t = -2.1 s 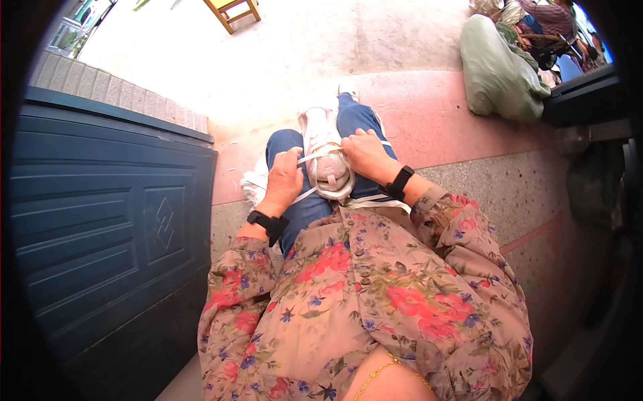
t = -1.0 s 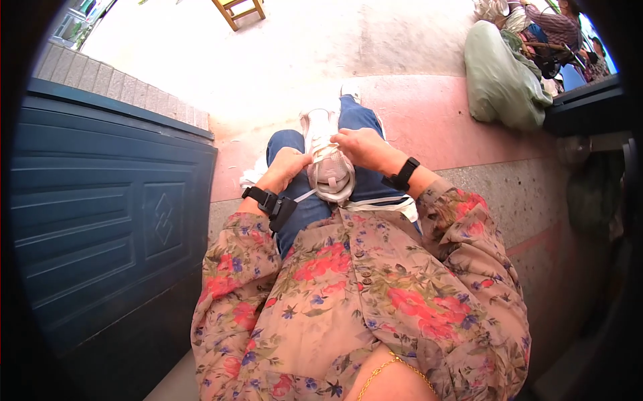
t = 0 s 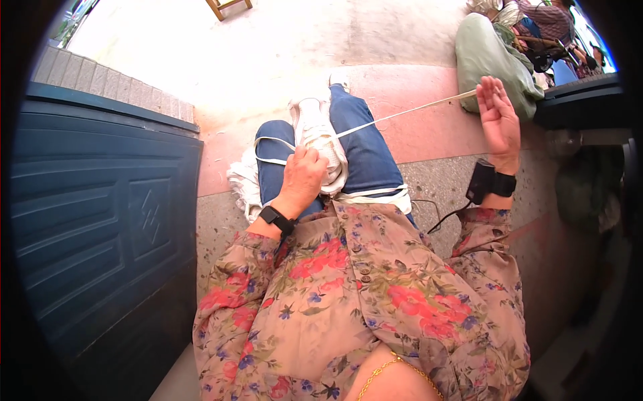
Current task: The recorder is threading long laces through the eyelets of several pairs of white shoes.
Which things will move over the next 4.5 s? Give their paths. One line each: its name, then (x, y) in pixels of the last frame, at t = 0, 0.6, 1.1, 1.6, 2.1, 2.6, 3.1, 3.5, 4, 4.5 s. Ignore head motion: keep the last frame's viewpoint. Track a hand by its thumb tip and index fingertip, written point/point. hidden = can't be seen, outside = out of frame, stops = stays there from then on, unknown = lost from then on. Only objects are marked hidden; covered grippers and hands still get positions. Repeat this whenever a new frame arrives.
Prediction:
white shoelace: (347, 132) (323, 144) (318, 145) (315, 145) (319, 141) (323, 138) (325, 138) (319, 139) (318, 142) (320, 136)
left hand: (322, 171)/(324, 165) (299, 161)/(298, 159) (289, 148)/(288, 147) (296, 158)/(294, 158) (298, 154)/(297, 152) (308, 154)/(305, 152) (311, 156)/(308, 151) (306, 163)/(298, 156) (301, 161)/(300, 154) (306, 147)/(304, 144)
right hand: (500, 90)/(494, 81) (353, 147)/(351, 149) (348, 145)/(346, 143) (341, 146)/(340, 145) (341, 144)/(345, 144) (339, 143)/(343, 144) (338, 145)/(344, 145) (338, 149)/(345, 148) (340, 149)/(338, 144) (336, 145)/(333, 144)

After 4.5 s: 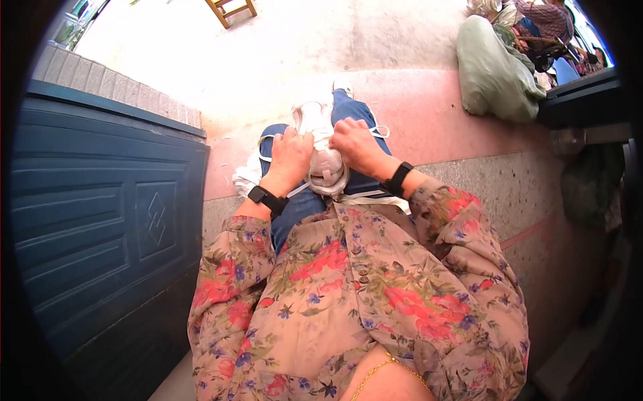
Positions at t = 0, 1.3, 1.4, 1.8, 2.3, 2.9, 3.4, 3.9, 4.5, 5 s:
white shoelace: (321, 139) (317, 151) (318, 150) (308, 148) (332, 129) (312, 148) (319, 148) (320, 147) (321, 147) (326, 143)
left hand: (308, 150)/(306, 148) (302, 152)/(300, 154) (303, 152)/(302, 154) (269, 143)/(273, 143) (320, 157)/(323, 157) (202, 134)/(213, 138) (296, 168)/(299, 169) (297, 166)/(298, 172) (304, 165)/(303, 165) (316, 168)/(315, 168)
right hand: (337, 148)/(334, 146) (312, 162)/(315, 158) (312, 161)/(314, 158) (329, 166)/(334, 177) (432, 53)/(428, 80) (379, 108)/(380, 115) (353, 146)/(357, 151) (354, 150)/(353, 151) (348, 153)/(345, 152) (350, 156)/(347, 155)

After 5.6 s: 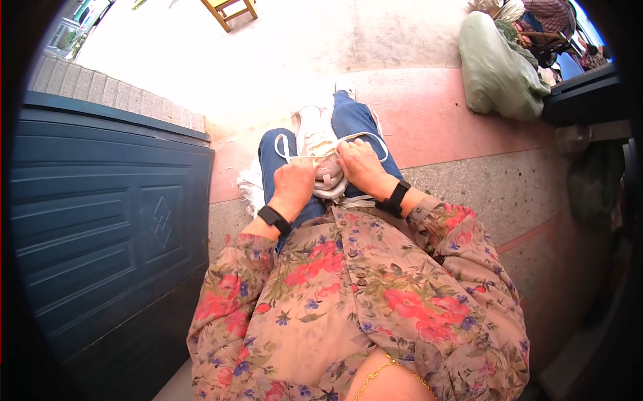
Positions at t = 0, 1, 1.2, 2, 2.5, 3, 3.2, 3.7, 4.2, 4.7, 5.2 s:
white and pink shoe upper: (321, 150) (321, 160) (310, 168) (316, 156) (305, 145) (210, 184) (232, 259) (297, 328) outside (169, 245) (179, 181)
white shoelace: (321, 152) (322, 147) (308, 142) (314, 158) (302, 141) (199, 200) hidden hidden hidden hidden hidden
strung bundle of shoe uppers: (250, 186) (250, 186) (250, 186) (244, 196) (189, 166) (177, 21) (241, 61) (322, 105) (119, 179) (163, 60) (125, 93)
left hand: (313, 168)/(306, 170) (317, 144)/(313, 145) (302, 121)/(304, 123) (258, 212)/(269, 214) (166, 145)/(165, 157) unknown
right hand: (341, 160)/(343, 154) (332, 137)/(333, 141) (312, 127)/(314, 128) (316, 136)/(335, 122) (317, 125)/(326, 110) (286, 186)/(278, 175) (345, 69)/(335, 56) (410, 100)/(393, 92) (500, 94)/(458, 50) outside outside/(155, 3)

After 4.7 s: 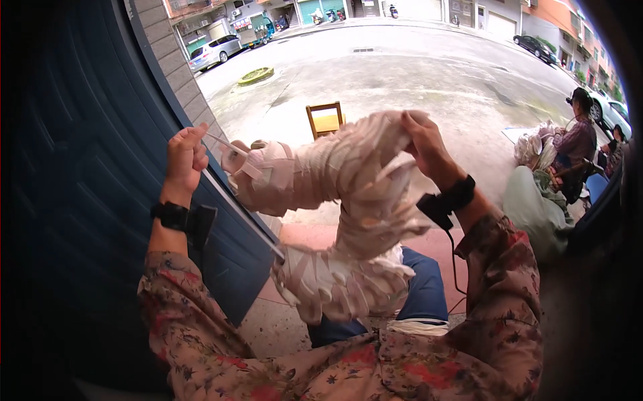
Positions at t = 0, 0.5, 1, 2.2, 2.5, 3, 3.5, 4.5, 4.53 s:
white and pink shoe upper: (311, 289) (335, 258) (354, 231) (367, 235) (378, 239) (398, 261) (401, 260) (371, 229) (375, 228)
white shoelace: hidden hidden hidden hidden hidden (377, 256) (394, 256) hidden hidden
strung bundle of shoe uppers: (357, 190) (311, 188) (300, 246) (303, 259) (303, 263) (296, 265) (313, 312) (313, 301) (311, 304)
left hand: (203, 124)/(195, 136) (228, 227)/(226, 233) (330, 268)/(324, 255) (325, 263)/(319, 263) (311, 258)/(303, 264) (330, 302)/(323, 302) (372, 301)/(368, 271) (343, 285)/(340, 282) (349, 289)/(347, 285)
right hand: (405, 113)/(394, 119) (337, 130)/(335, 138) (369, 215)/(363, 218) (378, 223)/(375, 219) (388, 234)/(384, 227) (417, 259)/(408, 250) (417, 250)/(408, 246) (395, 215)/(394, 215) (400, 215)/(398, 216)

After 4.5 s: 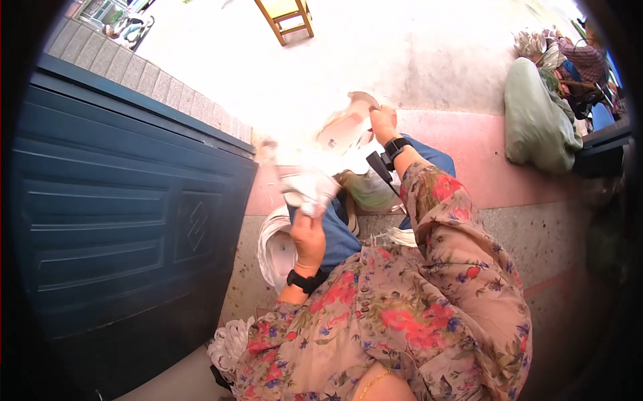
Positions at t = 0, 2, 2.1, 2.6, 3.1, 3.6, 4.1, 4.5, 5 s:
strung bundle of shoe uppers: (284, 231) (297, 235) (297, 235) (293, 241) (274, 214) (293, 210) (275, 202) (290, 209) (290, 209)
white and pink shoe upper: (308, 190) (373, 171) (373, 171) (383, 170) (383, 170) (383, 170) (383, 170) (374, 171) (373, 173)
left hand: (319, 212)/(317, 207) (285, 206)/(283, 199) (267, 212)/(265, 205) (290, 262)/(299, 255) (257, 222)/(260, 213) (268, 246)/(255, 251) (244, 232)/(243, 227) (290, 205)/(287, 189) (375, 190)/(374, 183)
right hand: (374, 112)/(373, 113) (392, 188)/(389, 177) (394, 187)/(390, 177) (323, 252)/(322, 249) (299, 231)/(292, 218) (301, 200)/(299, 196) (273, 223)/(277, 212) (382, 193)/(376, 181) (405, 206)/(400, 200)

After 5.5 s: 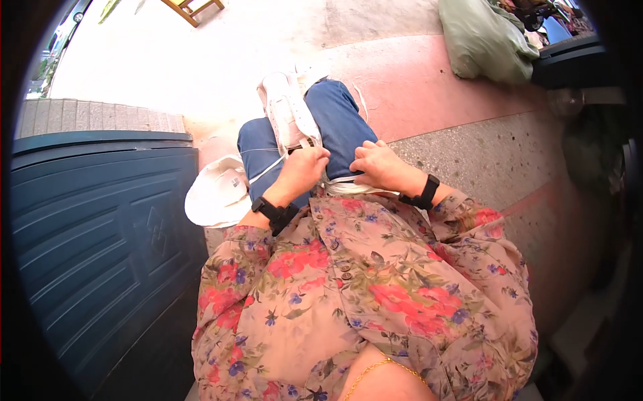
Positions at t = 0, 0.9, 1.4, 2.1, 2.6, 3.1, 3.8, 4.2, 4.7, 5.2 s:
white and pink shoe upper: (291, 120) (293, 121) (298, 128) (299, 131) (299, 131) (298, 130) (298, 131) (298, 135) (289, 131) (291, 126)
white shoelace: (348, 179) (312, 159) (289, 101) (294, 102) (292, 102) (291, 103) (286, 105) (283, 106) (276, 110) (273, 106)
left hand: (326, 160)/(328, 154) (316, 168)/(318, 178) (286, 109)/(277, 108) (290, 106)/(282, 108) (288, 105)/(282, 110) (286, 105)/(280, 108) (282, 108)/(276, 109) (281, 110)/(277, 107) (260, 113)/(260, 112) (84, 237)/(87, 229)
right hand: (359, 179)/(360, 173) (319, 160)/(312, 152) (296, 101)/(295, 102) (301, 98)/(304, 99) (298, 99)/(302, 98) (295, 96)/(299, 99) (291, 103)/(290, 108) (287, 96)/(284, 90) (288, 118)/(290, 100) (377, 93)/(371, 95)

